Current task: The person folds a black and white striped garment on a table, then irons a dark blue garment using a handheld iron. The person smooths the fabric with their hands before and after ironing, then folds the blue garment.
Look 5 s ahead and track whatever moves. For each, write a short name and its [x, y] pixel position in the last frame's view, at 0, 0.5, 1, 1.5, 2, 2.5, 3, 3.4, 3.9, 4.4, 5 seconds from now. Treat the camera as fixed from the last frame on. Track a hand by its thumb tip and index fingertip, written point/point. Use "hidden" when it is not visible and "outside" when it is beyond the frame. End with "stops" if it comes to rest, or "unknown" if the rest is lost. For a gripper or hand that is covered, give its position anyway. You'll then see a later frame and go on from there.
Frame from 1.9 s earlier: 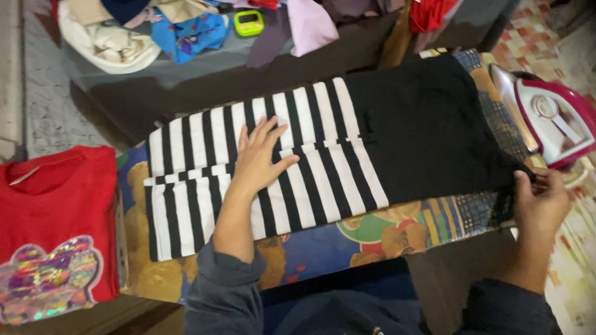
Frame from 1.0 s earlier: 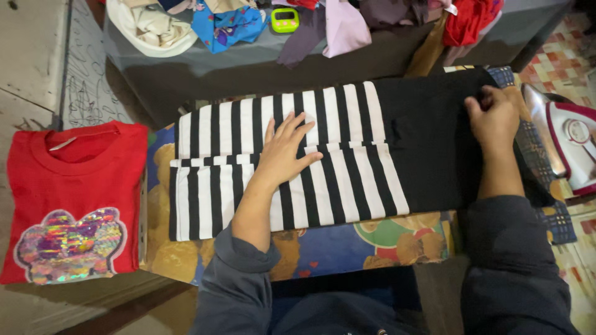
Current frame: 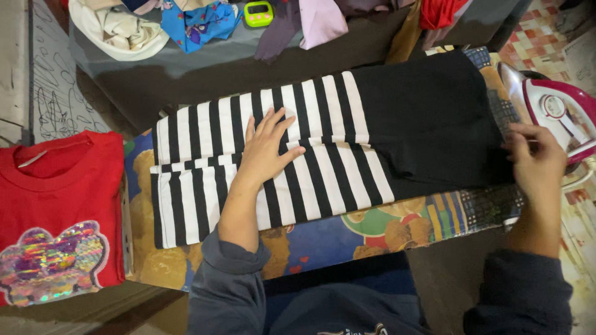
black and white striped garment: [333, 145] [326, 145] [325, 144] [327, 146] [327, 146] [327, 146] [336, 142] [344, 161] stops
left hand: [304, 151]/[292, 118] [303, 150]/[297, 139] [300, 147]/[297, 135] [299, 147]/[297, 126] [299, 151]/[289, 121] [172, 187]/[140, 171] [167, 201]/[151, 199] [175, 235]/[153, 225] [170, 106]/[140, 87] [167, 118]/[154, 110] [171, 181]/[168, 164]
right hand: [516, 136]/[514, 133] [495, 133]/[502, 130] [486, 124]/[497, 118] [475, 130]/[495, 119] [339, 139]/[345, 105] [420, 110]/[437, 85] [502, 159]/[513, 157] [515, 182]/[529, 181] [414, 79]/[429, 62] [400, 92]/[408, 74] [398, 89]/[407, 74]

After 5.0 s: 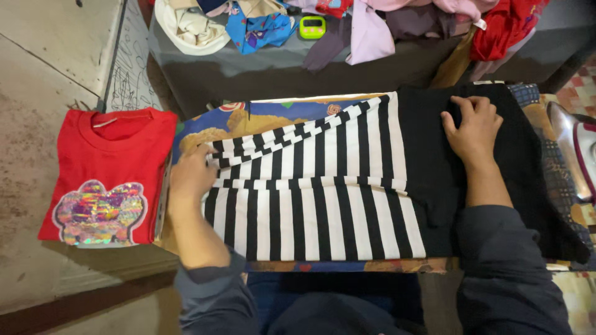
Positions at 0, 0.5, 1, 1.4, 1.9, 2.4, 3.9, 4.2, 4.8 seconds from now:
black and white striped garment: [374, 177] [376, 181] [377, 188] [373, 185] [374, 196] [375, 192] [371, 201] [367, 176] [366, 175]
left hand: [213, 167]/[214, 151] [309, 139]/[306, 119] [307, 139]/[307, 123] [305, 140]/[305, 129] [295, 152]/[304, 141] [213, 171]/[209, 161] [213, 153]/[206, 142] [199, 130]/[198, 121] [204, 140]/[203, 129]
right hand: [443, 116]/[454, 102] [445, 121]/[456, 104] [462, 76]/[490, 79] [521, 58]/[528, 55] [499, 157]/[518, 143] [523, 160]/[530, 160] [527, 135]/[538, 124] [544, 114]/[547, 106] [530, 119]/[535, 113]

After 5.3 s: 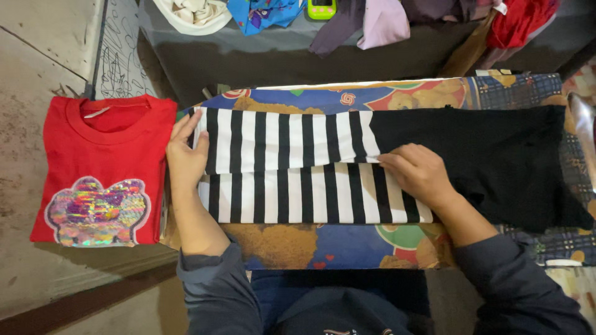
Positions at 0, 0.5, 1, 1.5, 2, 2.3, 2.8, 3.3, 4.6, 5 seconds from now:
left hand: [205, 133]/[199, 112] [215, 152]/[203, 128] [236, 149]/[211, 120] [286, 125]/[290, 111] [299, 105]/[295, 109] [285, 116]/[279, 112] [237, 115]/[227, 119] [220, 124]/[213, 118] [399, 166]/[386, 120] [398, 165]/[388, 121]
right hand: [381, 162]/[383, 158] [388, 177]/[389, 172] [381, 171]/[381, 137] [378, 175]/[381, 133] [379, 175]/[382, 134] [379, 173]/[383, 133] [379, 174]/[382, 134] [379, 175]/[381, 135] [495, 135]/[507, 110] [538, 192]/[557, 186]

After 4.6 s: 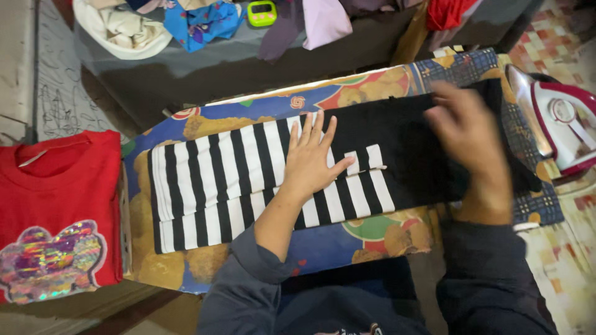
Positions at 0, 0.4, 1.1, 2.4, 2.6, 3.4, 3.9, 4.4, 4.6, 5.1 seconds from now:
left hand: [352, 159]/[332, 117] [351, 159]/[335, 118] [350, 160]/[334, 121] [349, 160]/[333, 121] [349, 160]/[333, 121] [348, 161]/[332, 120] [350, 164]/[334, 121] [350, 164]/[334, 121] [347, 160]/[334, 121] [340, 153]/[331, 120]
right hand: [431, 115]/[437, 90] [483, 161]/[498, 152] [545, 139]/[544, 132] [488, 117]/[494, 113] [484, 119]/[491, 113] [488, 90]/[504, 81] [500, 77]/[515, 72] [378, 141]/[398, 103] [356, 132]/[373, 92] [345, 138]/[358, 102]

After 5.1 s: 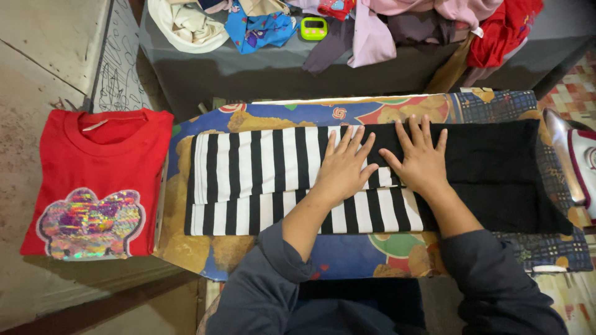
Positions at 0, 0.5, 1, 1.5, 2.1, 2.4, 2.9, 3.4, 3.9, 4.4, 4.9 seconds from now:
black and white striped garment: [369, 179] [369, 179] [372, 179] [373, 179] [355, 186] [338, 193] [383, 183] [385, 184] [380, 189] [384, 183] [384, 185]
left hand: [377, 167]/[372, 134] [271, 163]/[243, 132] [209, 172]/[184, 168] [215, 176]/[189, 167] [143, 174]/[134, 131] [155, 163]/[141, 111] [347, 161]/[344, 121] [273, 143]/[262, 127] [301, 234]/[283, 199] [268, 234]/[274, 213] [283, 147]/[279, 139]
right hand: [381, 153]/[398, 121] [379, 158]/[400, 120] [364, 184]/[366, 142] [366, 183]/[367, 143] [416, 140]/[424, 119] [424, 137]/[430, 117] [394, 154]/[391, 140] [375, 175]/[378, 146] [371, 190]/[372, 155] [374, 183]/[373, 156] [373, 174]/[378, 149]

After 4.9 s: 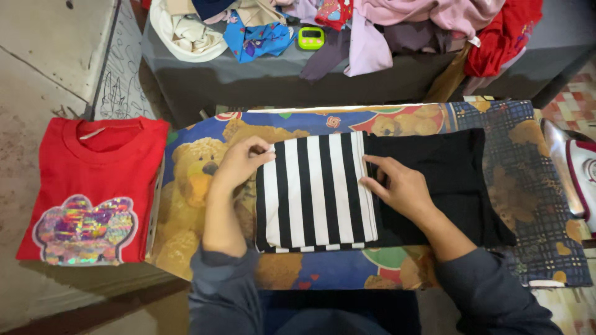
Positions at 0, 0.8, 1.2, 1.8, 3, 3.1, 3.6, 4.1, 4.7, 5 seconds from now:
black and white striped garment: [374, 192] [373, 191] [373, 191] [374, 191] [374, 191] [374, 191] [374, 191] [374, 191] [311, 192] [355, 184]
left hand: [275, 155]/[271, 146] [275, 147]/[264, 144] [270, 140]/[259, 126] [310, 189]/[285, 146] [336, 161]/[318, 129] [322, 155]/[302, 125] [324, 206]/[311, 164] [274, 193]/[254, 182] [230, 172]/[228, 132] [351, 174]/[343, 121]
right hand: [363, 181]/[367, 157] [362, 184]/[364, 159] [363, 184]/[365, 160] [360, 184]/[364, 160] [342, 208]/[350, 160] [343, 208]/[351, 160] [343, 208]/[351, 160] [349, 198]/[352, 159] [377, 168]/[376, 148] [416, 136]/[392, 141]

